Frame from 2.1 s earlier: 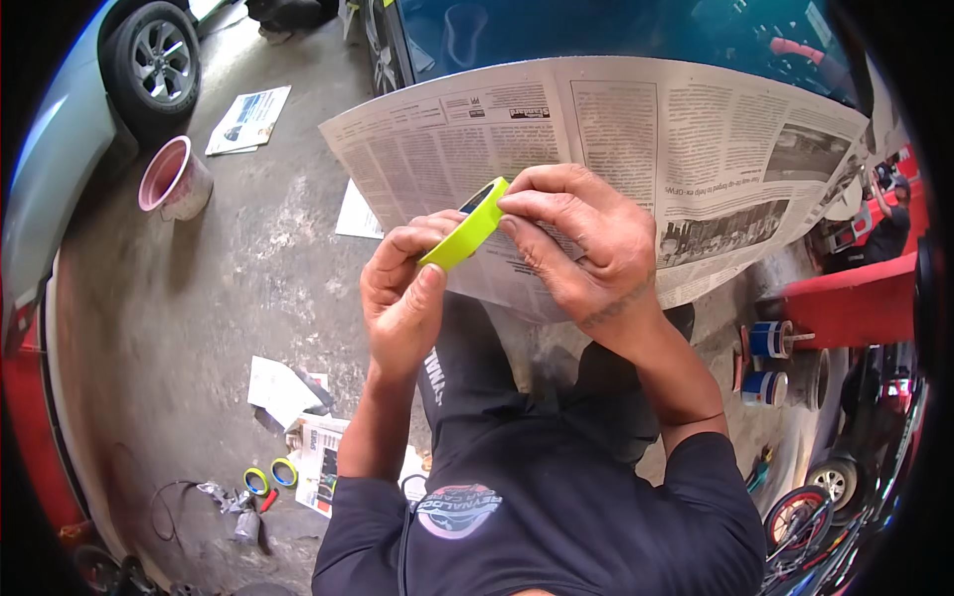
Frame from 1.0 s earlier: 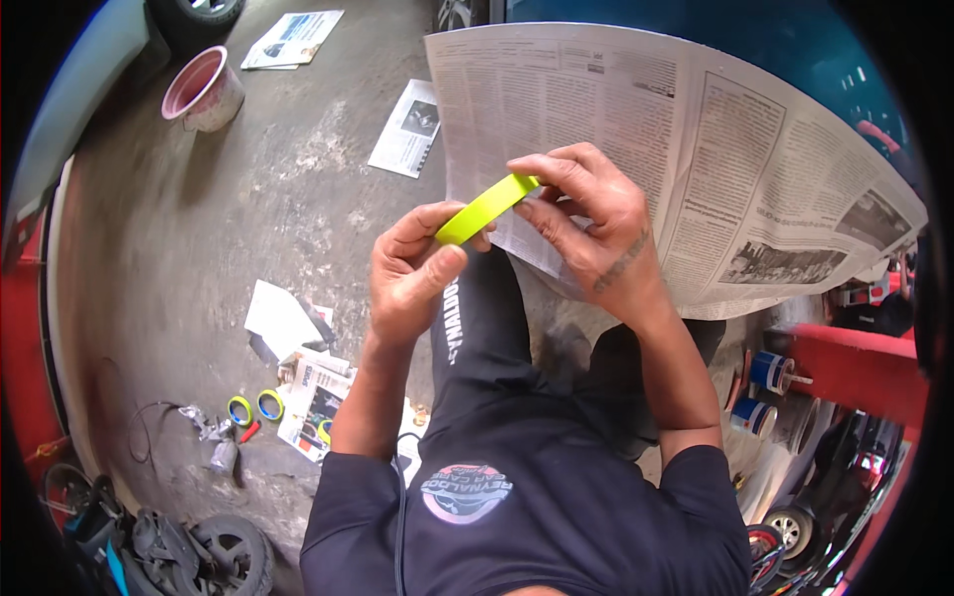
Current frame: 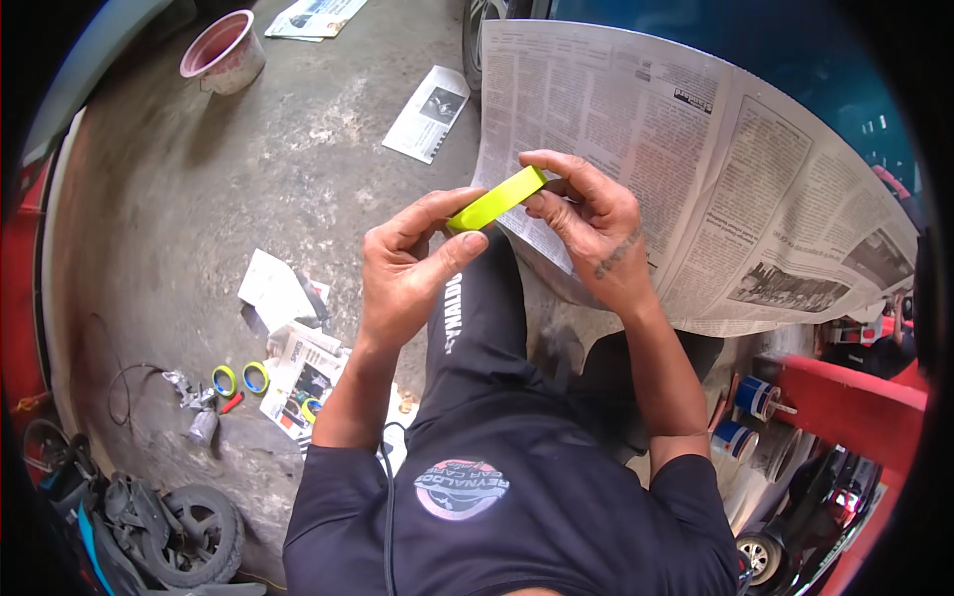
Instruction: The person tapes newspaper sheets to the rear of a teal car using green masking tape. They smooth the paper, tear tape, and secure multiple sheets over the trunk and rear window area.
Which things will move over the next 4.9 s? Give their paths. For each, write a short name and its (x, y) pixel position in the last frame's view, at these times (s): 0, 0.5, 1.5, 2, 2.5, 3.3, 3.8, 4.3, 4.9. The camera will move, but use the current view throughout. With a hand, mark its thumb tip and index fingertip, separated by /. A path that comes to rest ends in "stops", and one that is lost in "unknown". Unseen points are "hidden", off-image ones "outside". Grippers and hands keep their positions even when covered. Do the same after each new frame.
roll of green masking tape: (496, 200) (464, 183) (487, 203) (741, 280) (864, 202) (901, 222) (910, 219) hidden hidden
large open newspaper sheet: (693, 186) (693, 186) (693, 186) (693, 186) (705, 199) (722, 191) (732, 176) (745, 172) (752, 187)
short piece of green tape: hidden hidden hidden (434, 189) (623, 9) outside outside outside outside
left hand: (483, 240)/(477, 192) (475, 227)/(467, 182) (456, 231)/(447, 199) (409, 200)/(401, 169) (641, 89)/(600, 24) (678, 74)/outside (684, 57)/outside (687, 51)/outside (671, 16)/outside
right hand: (531, 201)/(529, 163) (494, 226)/(498, 200) (496, 233)/(493, 218) (659, 347)/(660, 327) (795, 212)/(807, 164) (849, 205)/(868, 169) (856, 203)/(876, 169) (866, 206)/(889, 177) (851, 173)/(880, 148)

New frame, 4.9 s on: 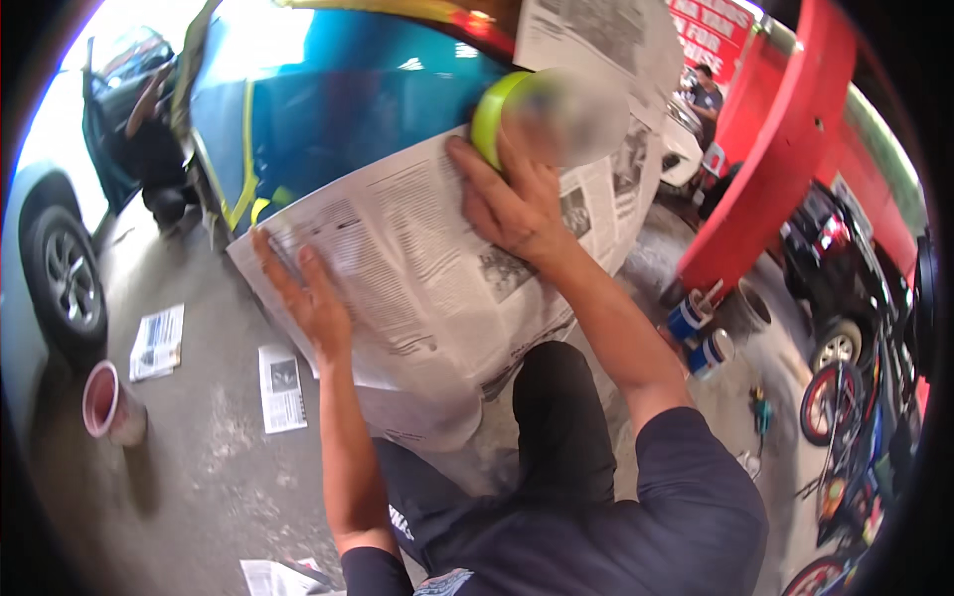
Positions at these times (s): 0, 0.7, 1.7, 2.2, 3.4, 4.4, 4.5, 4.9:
roll of green masking tape: (507, 116) (542, 98) (542, 90) (563, 90) (520, 111) (539, 96) stops
large open newspaper sheet: (440, 276) (447, 260) (438, 244) (456, 246) (433, 270) (452, 255) stops
short piece of green tape: (261, 209) hidden (240, 234) (239, 228) (241, 241) (242, 220) stops
left hand: (305, 246)/(262, 229) (325, 232)/(272, 214) (295, 223)/(254, 223) (292, 229)/(252, 229) (235, 265)/(234, 247) (252, 214)/(252, 221) (255, 214)/(251, 222) (250, 210)/(239, 229)
right hand: (474, 180)/(454, 144) (511, 152)/(493, 110) (509, 136)/(498, 90) (525, 142)/(514, 99) (489, 164)/(469, 130) (510, 151)/(497, 103) stops

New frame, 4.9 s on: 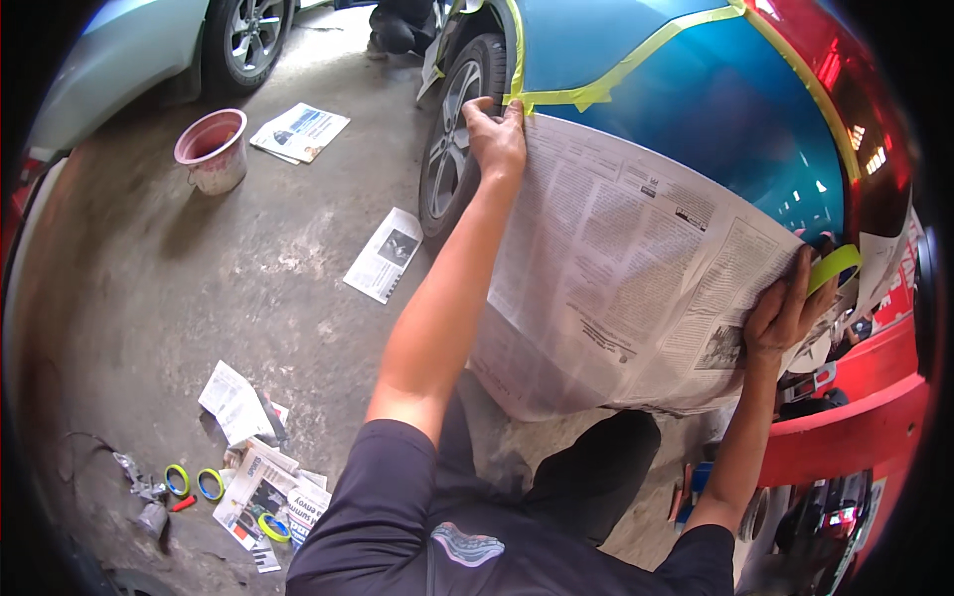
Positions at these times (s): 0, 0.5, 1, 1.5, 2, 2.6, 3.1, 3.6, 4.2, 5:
roll of green masking tape: (833, 267) (848, 270) (639, 327) (567, 285) (565, 300) (656, 360) (741, 352) (738, 401) (822, 341) (827, 331)
large open newspaper sheet: (648, 283) (645, 281) (648, 271) (648, 271) (648, 271) (648, 271) (648, 271) (648, 271) (660, 291) (675, 292)
short piece of green tape: hidden hidden hidden hidden hidden hidden (719, 381) (755, 362) (835, 285) (830, 265)
left hand: (523, 98)/(492, 103) (531, 118)/(503, 95) (606, 326)/(629, 278) (563, 343)/(568, 320) (557, 356)/(562, 341) (625, 377)/(639, 314) (686, 372)/(690, 369) (718, 353)/(730, 343) (747, 295)/(771, 277) (768, 281)/(821, 249)
right hand: (788, 279)/(810, 242) (809, 301)/(815, 251) (673, 364)/(656, 309) (607, 325)/(626, 311) (595, 335)/(613, 330) (679, 394)/(674, 363) (711, 402)/(729, 381) (738, 374)/(753, 349) (843, 299)/(838, 290) (848, 286)/(836, 269)

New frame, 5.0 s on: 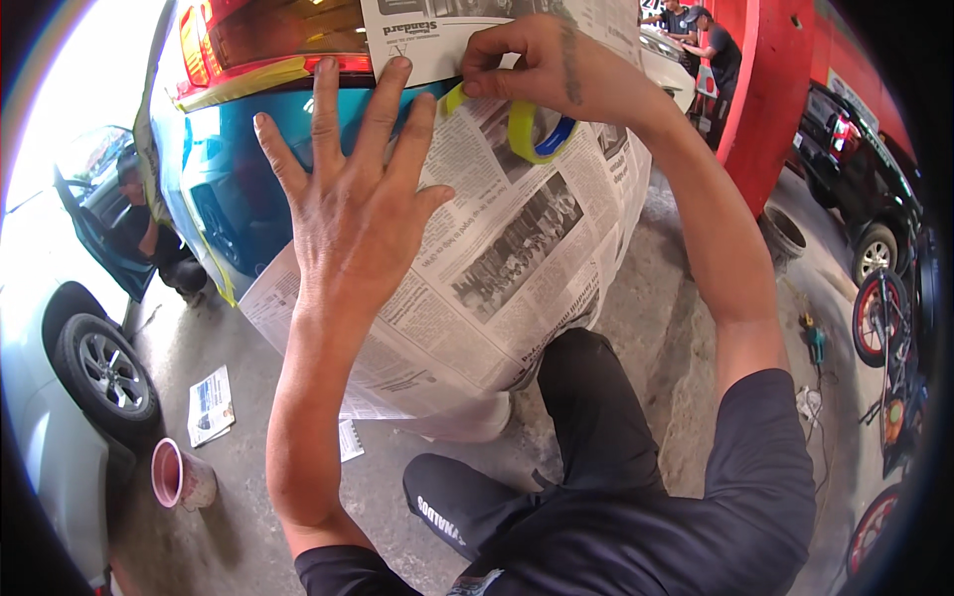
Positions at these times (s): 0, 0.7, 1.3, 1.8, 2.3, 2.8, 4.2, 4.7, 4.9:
roll of green masking tape: (541, 131) (523, 113) (537, 201) (540, 247) (404, 334) (390, 370) (580, 357) (615, 373) (620, 370)
large open newspaper sheet: (447, 261) (444, 268) (444, 271) (432, 260) (432, 260) (432, 260) (432, 260) (432, 260) (460, 293)
short piece of green tape: hidden hidden hidden hidden hidden hidden (599, 375) (609, 343) (613, 335)
left hand: (439, 192)/(427, 107) (444, 192)/(444, 121) (441, 193)/(448, 118) (480, 240)/(464, 191) (435, 375)/(409, 345) (450, 411)/(431, 387) (582, 386)/(578, 381) (595, 352)/(594, 338) (572, 339)/(588, 301)
right hand: (490, 78)/(474, 82) (472, 88)/(473, 63) (511, 148)/(452, 73) (533, 186)/(518, 140) (443, 346)/(427, 328) (454, 366)/(445, 360) (610, 367)/(598, 362) (606, 355)/(607, 355) (613, 342)/(610, 346)

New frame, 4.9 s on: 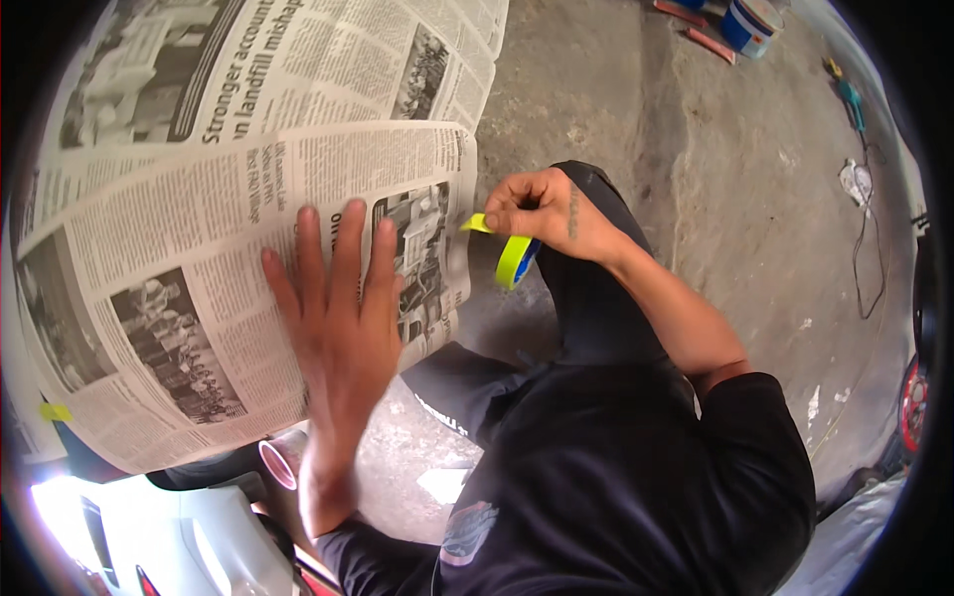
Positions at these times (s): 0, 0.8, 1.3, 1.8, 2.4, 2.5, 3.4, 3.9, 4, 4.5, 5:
roll of green masking tape: (517, 261) (481, 170) (475, 166) (468, 226) (529, 197) (509, 209) (458, 349) (440, 394) (425, 421) (425, 397) (455, 396)
large open newspaper sheet: (238, 343) (243, 355) (238, 358) (244, 354) (257, 349) stops
short piece of green tape: (475, 223) (428, 132) (422, 130) (430, 126) (440, 117) (440, 117) hidden hidden hidden hidden hidden
left hand: (394, 286)/(378, 230) (423, 223)/(420, 162) (421, 200)/(426, 150) (422, 181)/(415, 142) (526, 232)/(504, 186) (497, 246)/(480, 207) (494, 360)/(476, 350) (453, 416)/(447, 402) (434, 441)/(434, 424) (427, 408)/(416, 408) (337, 397)/(328, 405)
right hand: (490, 223)/(491, 225) (442, 130)/(444, 133) (435, 127)/(443, 128) (448, 178)/(439, 134) (555, 198)/(521, 169) (539, 210)/(510, 182) (483, 325)/(478, 320) (445, 372)/(447, 366) (415, 383)/(416, 375) (441, 395)/(440, 389) (432, 384)/(440, 379)

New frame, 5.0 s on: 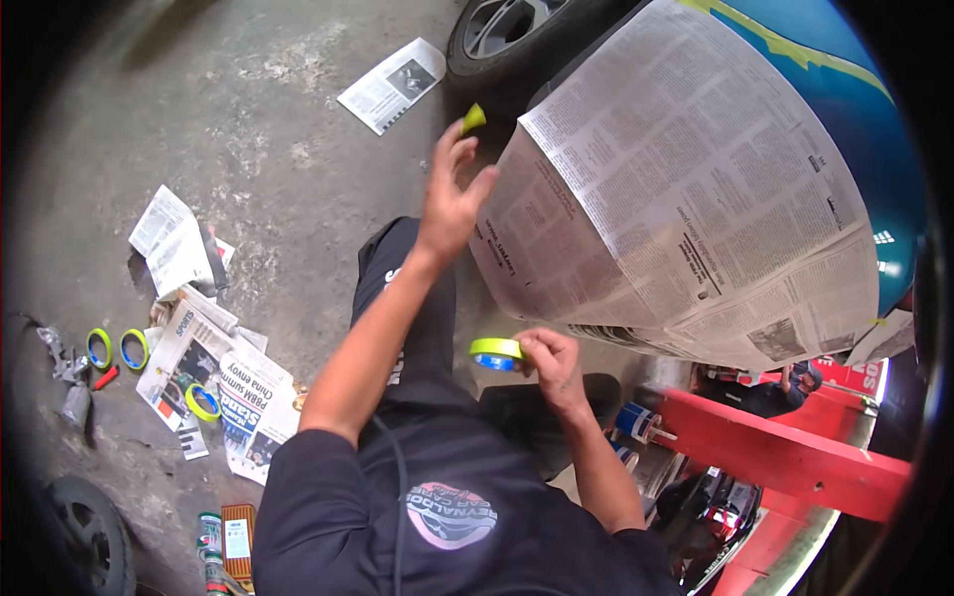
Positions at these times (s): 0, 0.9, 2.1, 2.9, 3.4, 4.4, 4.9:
roll of green masking tape: (498, 353) (510, 238) (522, 243) (511, 296) (507, 346) (526, 323) hidden
large open newspaper sheet: (708, 223) (715, 219) (712, 217) (691, 233) (648, 253) stops
short piece of green tape: (474, 118) (509, 130) (530, 145) hidden hidden hidden hidden
left hand: (487, 165)/(461, 127) (531, 162)/(500, 131) (526, 142)/(533, 146) (542, 140)/(550, 153) (250, 314)/(235, 308) (292, 398)/(269, 373) (228, 358)/(225, 352)
right hand: (528, 338)/(516, 336) (519, 197)/(547, 160) (522, 206)/(538, 168) (520, 301)/(515, 260) (518, 343)/(503, 329) (509, 316)/(499, 311) (467, 338)/(457, 339)

